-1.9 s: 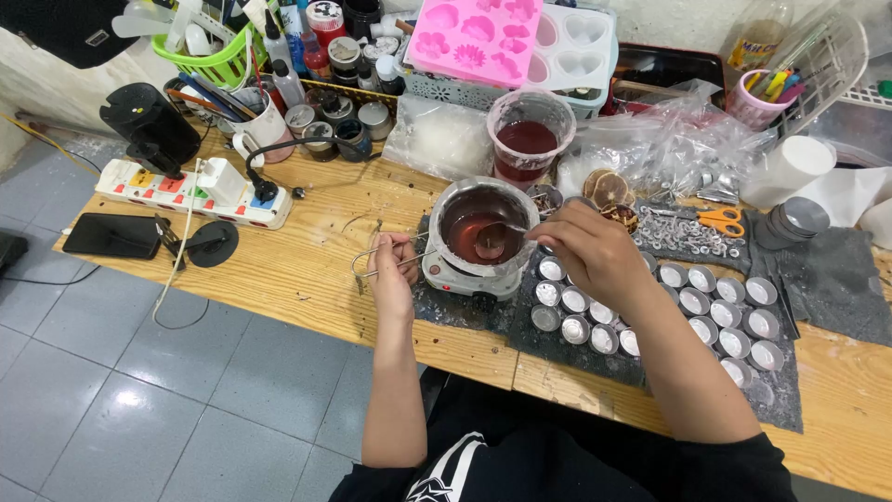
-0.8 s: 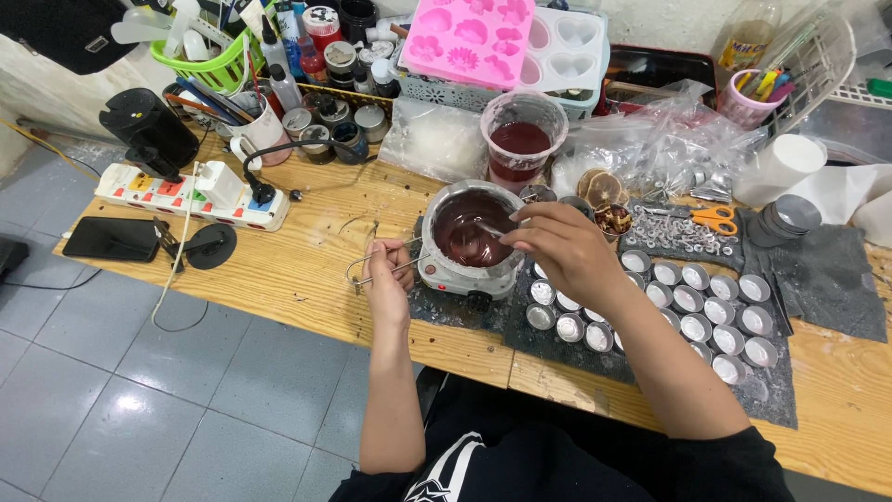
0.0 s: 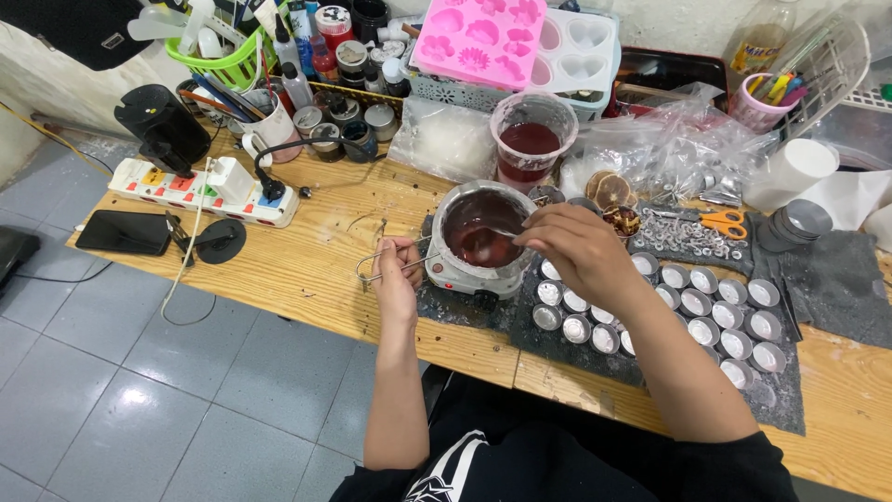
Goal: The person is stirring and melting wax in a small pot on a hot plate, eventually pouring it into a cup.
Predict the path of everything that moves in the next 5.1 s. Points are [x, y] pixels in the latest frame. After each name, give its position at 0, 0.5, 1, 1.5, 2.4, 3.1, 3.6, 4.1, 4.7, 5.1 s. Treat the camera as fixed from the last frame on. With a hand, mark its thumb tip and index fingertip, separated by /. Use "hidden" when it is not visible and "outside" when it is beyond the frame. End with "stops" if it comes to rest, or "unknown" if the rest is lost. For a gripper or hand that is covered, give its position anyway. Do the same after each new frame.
metal spoon: [505, 233] [519, 230] [501, 230] [515, 220] [516, 218] [519, 232] [508, 230] [525, 239] [528, 209] [522, 217]
right hand: [526, 245]/[523, 240] [536, 232]/[539, 228] [517, 246]/[514, 237] [525, 237]/[526, 231] [539, 229]/[538, 224] [531, 240]/[532, 235] [528, 239]/[526, 234] [558, 213]/[551, 225] [576, 195]/[562, 200] [543, 226]/[544, 223]

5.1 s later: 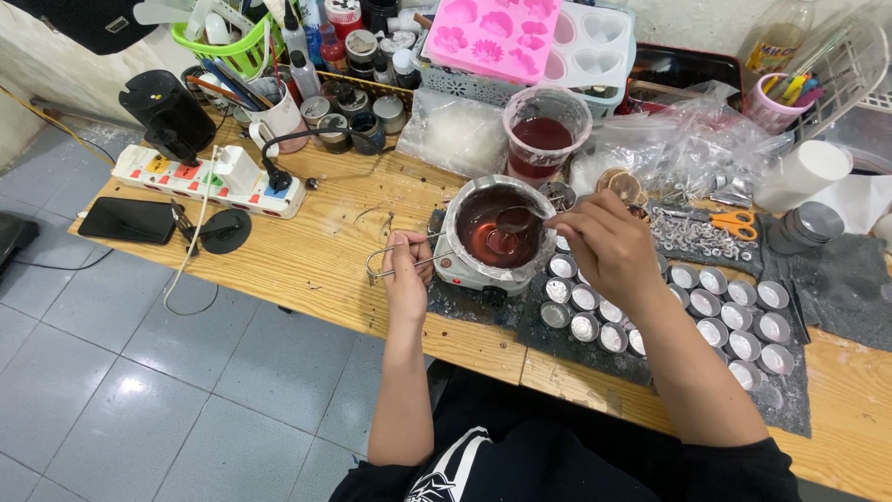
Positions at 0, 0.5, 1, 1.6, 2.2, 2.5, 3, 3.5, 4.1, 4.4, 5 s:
metal spoon: [534, 215] [522, 221] [526, 228] [519, 226] [525, 215] [530, 216] [529, 219] [506, 199] [519, 196] [525, 191] [555, 201]
left hand: [400, 234]/[421, 240] [400, 234]/[421, 241] [399, 234]/[421, 239] [400, 236]/[421, 240] [399, 236]/[420, 240] [400, 236]/[420, 240] [413, 248]/[410, 232] [438, 267]/[412, 238] [439, 257]/[418, 231] stops
right hand: [555, 224]/[556, 220] [538, 239]/[536, 230] [552, 227]/[549, 227] [540, 234]/[537, 230] [541, 234]/[539, 225] [551, 227]/[551, 222] [546, 226]/[548, 218] [531, 212]/[518, 200] [555, 210]/[532, 199] [559, 215]/[540, 200] [570, 212]/[574, 202]

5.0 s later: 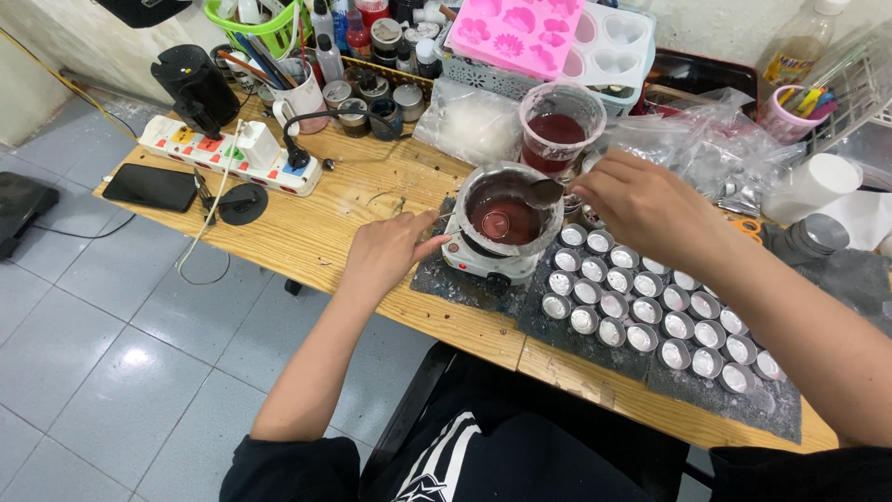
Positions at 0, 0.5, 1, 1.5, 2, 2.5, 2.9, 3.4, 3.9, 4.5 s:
metal spoon: [560, 188] [544, 196] [523, 186] [523, 170] [520, 185] [505, 181] [510, 181] [502, 190] [521, 186] [507, 210]
left hand: [447, 241]/[431, 214] [446, 242]/[429, 212] [436, 221]/[439, 193] [431, 206]/[448, 185] [430, 200]/[451, 176] [432, 201]/[453, 178] [433, 201]/[452, 180] [434, 201]/[453, 176] [433, 201]/[451, 180] [435, 201]/[451, 184]
right hand: [574, 200]/[579, 191] [550, 198]/[561, 194] [536, 184]/[536, 175] [537, 184]/[533, 176] [539, 199]/[527, 191] [513, 191]/[512, 185] [525, 193]/[520, 181] [521, 205]/[512, 192] [542, 184]/[537, 180] [527, 217]/[512, 213]

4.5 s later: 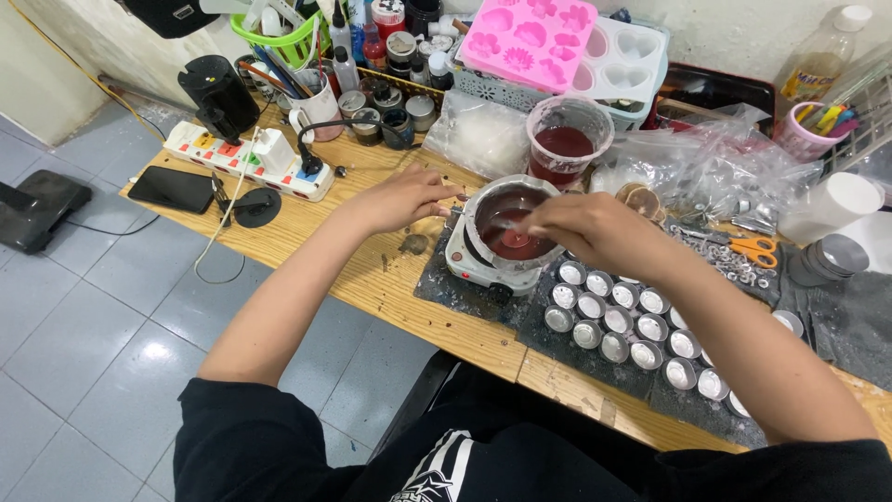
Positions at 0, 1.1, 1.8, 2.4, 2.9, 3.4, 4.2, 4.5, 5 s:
metal melting pot with wire handle: [516, 222] [522, 222] [524, 226] [526, 227] [530, 225] [530, 224] [527, 222] [533, 225] [535, 226]
metal spoon: [516, 227] [550, 236] [567, 200] [571, 233] [560, 232] [552, 234] [543, 219] [560, 204] [576, 243]
left hand: [446, 214]/[463, 197] [452, 225]/[463, 199] [467, 267]/[457, 238] [475, 276]/[459, 249] [483, 273]/[465, 250] stops
right hand: [535, 234]/[521, 230] [567, 240]/[562, 234] [602, 204]/[592, 205] [599, 214]/[581, 221] [580, 246]/[577, 232] [576, 247]/[574, 237] [565, 236]/[558, 220] [581, 211]/[574, 200] [600, 264]/[590, 250]

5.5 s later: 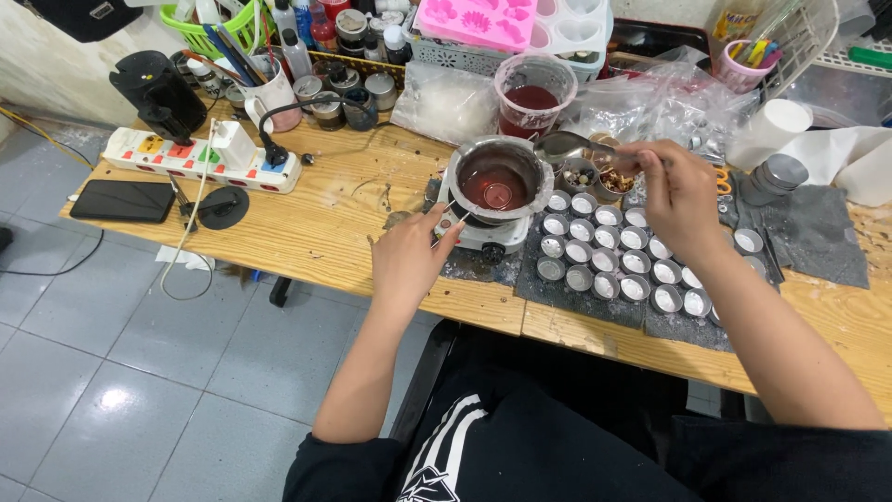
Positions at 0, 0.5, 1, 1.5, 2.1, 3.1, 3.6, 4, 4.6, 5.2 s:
metal spoon: [591, 145] [587, 183] [595, 148] [591, 169] [595, 165] [589, 205] [613, 219] [549, 146] [523, 168] [523, 168]
left hand: [460, 227]/[440, 205] [461, 228]/[439, 207] [461, 226]/[440, 203] [461, 225]/[439, 204] [459, 224]/[440, 204] [459, 222]/[437, 202] [454, 219]/[432, 197] [431, 197]/[425, 171] stops
right hand: [643, 150]/[624, 149] [629, 198]/[614, 194] [636, 167]/[620, 156] [640, 193]/[623, 186] [638, 192]/[624, 182] [627, 234]/[615, 229] [686, 225]/[657, 224] [584, 126]/[573, 122] [513, 216]/[520, 203] [519, 218]/[508, 211]

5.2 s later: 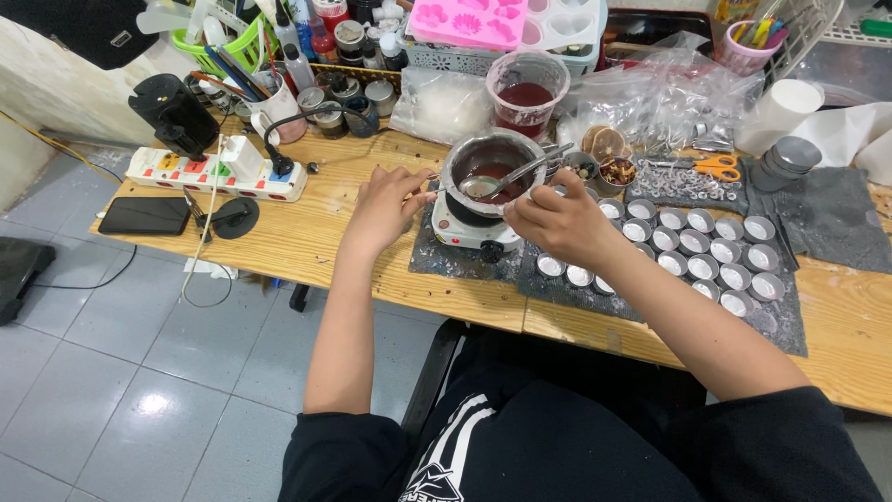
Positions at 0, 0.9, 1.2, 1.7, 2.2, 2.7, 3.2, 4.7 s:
left hand: [434, 199]/[430, 174] [436, 198]/[429, 173] [438, 202]/[430, 175] [445, 206]/[432, 183] [449, 217]/[439, 194] [447, 222]/[435, 199] [449, 221]/[433, 201] [447, 220]/[431, 205]
right hand: [520, 220]/[509, 213] [525, 209]/[516, 206] [543, 167]/[548, 162] [574, 139]/[575, 129] [540, 132]/[559, 131] [526, 151]/[508, 156] [545, 169]/[542, 175] [545, 156]/[540, 154]

